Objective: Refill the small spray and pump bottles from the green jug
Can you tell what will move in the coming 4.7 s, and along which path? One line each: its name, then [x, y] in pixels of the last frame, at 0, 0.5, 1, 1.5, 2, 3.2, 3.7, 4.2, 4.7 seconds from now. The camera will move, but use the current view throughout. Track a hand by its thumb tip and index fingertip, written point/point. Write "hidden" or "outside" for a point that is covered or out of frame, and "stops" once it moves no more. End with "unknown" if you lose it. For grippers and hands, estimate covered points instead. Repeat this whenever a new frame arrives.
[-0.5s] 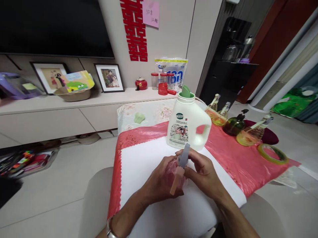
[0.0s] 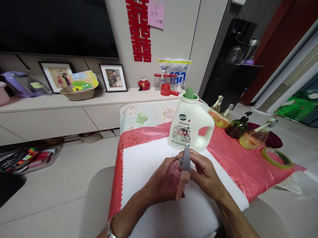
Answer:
round pink translucent bottle: [176, 175] [180, 179] [184, 184] [184, 185] [182, 184] [184, 187] [184, 186] [186, 187] [186, 188]
gray and peach trigger spray head: [185, 165] [179, 163] [179, 165] [176, 165] [179, 162] [183, 159] stops
right hand: [183, 169]/[178, 164] [180, 170]/[179, 167] [181, 171]/[181, 167] [186, 172]/[192, 175] [184, 175]/[179, 156] [184, 170]/[186, 168] [184, 171]/[187, 169] [188, 168]/[183, 161] [184, 172]/[186, 165]

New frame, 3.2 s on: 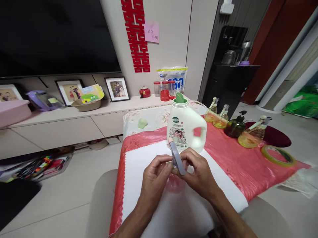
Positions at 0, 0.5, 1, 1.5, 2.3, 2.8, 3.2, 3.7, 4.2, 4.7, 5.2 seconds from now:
left hand: [173, 163]/[174, 159] [181, 166]/[179, 161] [178, 164]/[179, 158] [174, 168]/[176, 159] [180, 166]/[176, 159] [176, 164]/[178, 160] [175, 163]/[182, 162] [171, 162]/[176, 158] [176, 166]/[179, 159] [178, 166]/[176, 158] [172, 165]/[172, 162]
right hand: [176, 167]/[178, 165] [176, 168]/[179, 166] [179, 164]/[175, 159] [176, 168]/[178, 163] [180, 164]/[177, 159] [180, 165]/[176, 157] [179, 165]/[178, 159] [175, 172]/[176, 161] [178, 168]/[175, 166] [176, 171]/[174, 161] [173, 173]/[173, 162]

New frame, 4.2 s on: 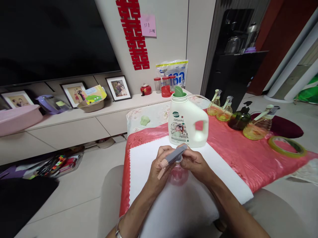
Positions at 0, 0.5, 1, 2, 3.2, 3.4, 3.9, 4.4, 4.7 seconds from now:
round pink translucent bottle: [179, 174] [179, 175] [179, 174] [175, 171] [178, 176] [180, 174] [224, 166] [223, 123] [222, 123]
gray and peach trigger spray head: [174, 155] [176, 152] [175, 152] [173, 153] [176, 156] [183, 157] [236, 128] [232, 105] [228, 106]
left hand: [177, 160]/[180, 153] [178, 159]/[177, 152] [173, 159]/[174, 156] [184, 164]/[175, 155] [184, 167]/[182, 158] [187, 171]/[184, 163] [174, 164]/[177, 157] [178, 167]/[182, 164] [177, 168]/[182, 167]
right hand: [179, 161]/[176, 160] [177, 165]/[175, 155] [175, 166]/[175, 156] [174, 178]/[169, 158] [186, 173]/[178, 158] [187, 167]/[183, 154] [237, 129]/[239, 140] [232, 109]/[237, 107] [228, 108]/[233, 105]

